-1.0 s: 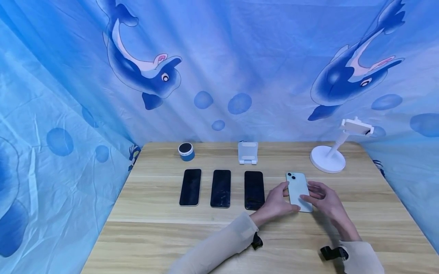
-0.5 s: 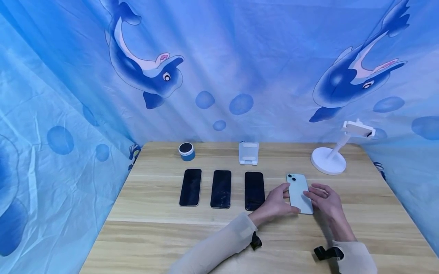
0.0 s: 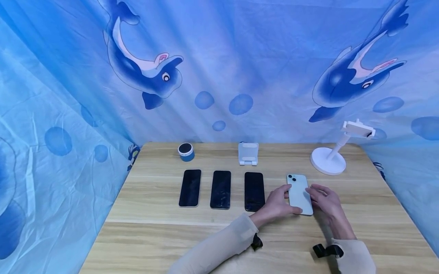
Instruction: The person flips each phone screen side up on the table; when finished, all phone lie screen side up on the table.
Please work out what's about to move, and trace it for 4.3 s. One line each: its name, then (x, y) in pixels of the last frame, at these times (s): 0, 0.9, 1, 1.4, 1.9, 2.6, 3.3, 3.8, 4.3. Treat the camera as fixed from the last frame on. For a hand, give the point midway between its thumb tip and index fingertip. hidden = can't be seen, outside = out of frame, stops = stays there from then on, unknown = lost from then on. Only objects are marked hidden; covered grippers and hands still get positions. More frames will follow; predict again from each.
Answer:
light blue smartphone: (300, 194) (296, 188) (295, 188) (294, 187) (291, 189) (294, 193) stops
left hand: (295, 199) (301, 194) (300, 193) (297, 191) (289, 191) (285, 195) stops
right hand: (309, 187) (303, 187) (302, 187) (296, 188) (292, 187) (294, 188) (297, 190) (297, 190) (300, 194)

